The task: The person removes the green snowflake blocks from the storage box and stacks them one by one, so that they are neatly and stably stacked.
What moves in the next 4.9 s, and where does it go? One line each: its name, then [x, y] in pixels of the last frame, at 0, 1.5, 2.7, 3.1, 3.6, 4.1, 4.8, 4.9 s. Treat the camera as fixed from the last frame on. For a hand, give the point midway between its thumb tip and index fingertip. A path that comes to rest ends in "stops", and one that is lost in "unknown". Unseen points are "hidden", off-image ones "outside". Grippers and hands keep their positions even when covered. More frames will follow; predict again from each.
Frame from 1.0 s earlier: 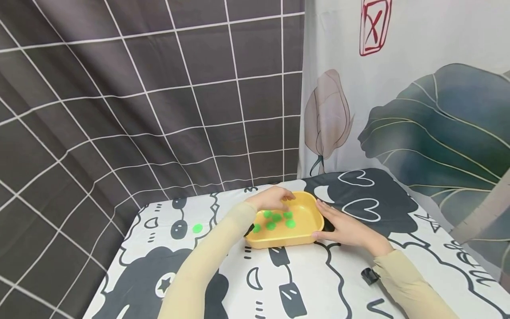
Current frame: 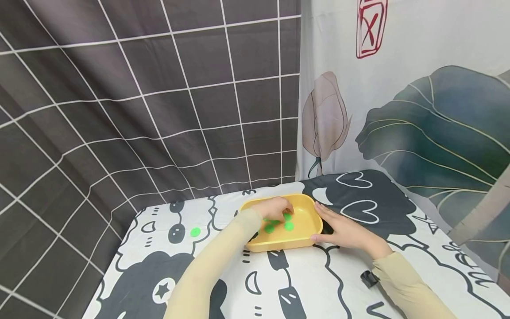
green snowflake block: [288, 217] [291, 220] [279, 200] [258, 192] [221, 191] [190, 208] [191, 226] [191, 227]
left hand: [292, 218] [294, 222] [280, 196] [259, 190] [220, 191] [189, 207] [189, 226] [189, 227]

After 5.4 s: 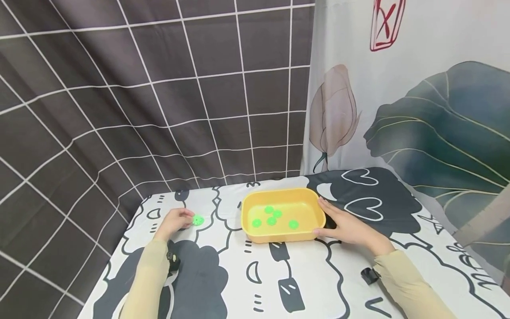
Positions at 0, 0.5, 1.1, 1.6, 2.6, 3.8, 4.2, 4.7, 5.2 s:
left hand: [195, 220] [197, 219] [199, 220] [202, 223] [199, 219] [250, 192] [273, 188] [292, 198] [299, 211]

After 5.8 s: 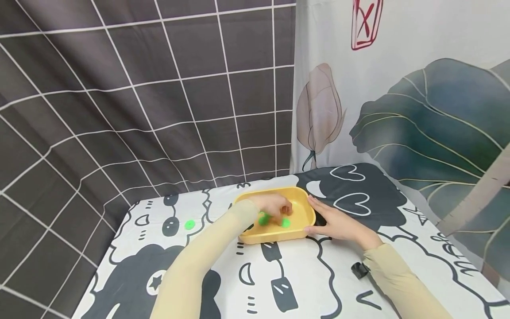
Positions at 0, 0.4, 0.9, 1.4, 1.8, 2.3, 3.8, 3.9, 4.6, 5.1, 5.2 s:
green snowflake block: [285, 222] [285, 222] [288, 222] [289, 221] [284, 211] [267, 197] [185, 209] [185, 211] [187, 222] stops
left hand: [289, 221] [286, 222] [289, 222] [292, 220] [285, 207] [268, 194] [184, 207] [184, 210] [186, 220] stops

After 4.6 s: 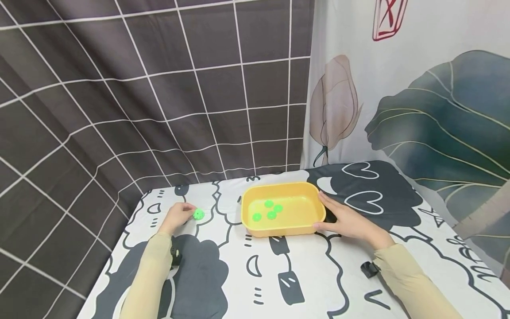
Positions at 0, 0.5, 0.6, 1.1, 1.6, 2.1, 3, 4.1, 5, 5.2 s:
left hand: [197, 211] [197, 212] [197, 212] [199, 211] [202, 215] [204, 215] [204, 216] [209, 202] [251, 183] [259, 185]

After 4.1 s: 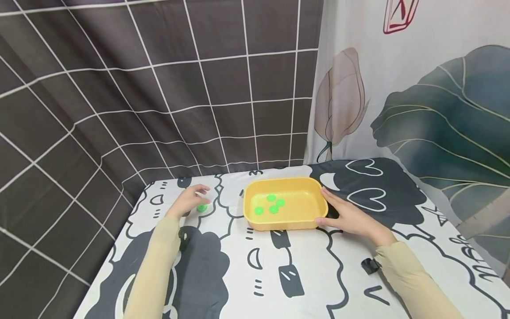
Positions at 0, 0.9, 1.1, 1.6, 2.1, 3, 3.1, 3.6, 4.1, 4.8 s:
green snowflake block: [259, 211] [259, 211] [259, 211] [259, 211] [261, 212] [264, 214] [265, 214] [268, 214] [267, 207] [238, 188]
left hand: [212, 195] [254, 178] [262, 179] [269, 199] [266, 211] [265, 215] [266, 215] [270, 212] [271, 203] [237, 186]

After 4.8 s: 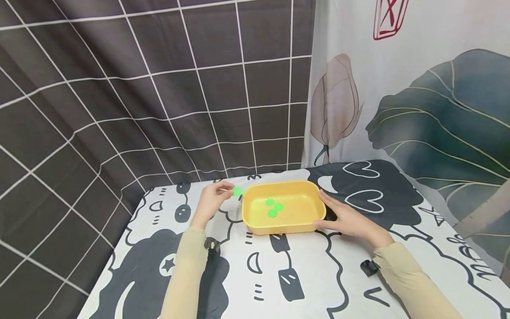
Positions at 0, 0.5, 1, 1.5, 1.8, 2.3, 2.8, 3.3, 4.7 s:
green snowflake block: [237, 191] [198, 196] [198, 206] [200, 209] stops
left hand: [235, 190] [197, 195] [194, 206] [196, 210] [198, 210] [197, 209] [205, 212] [205, 214] [226, 190]

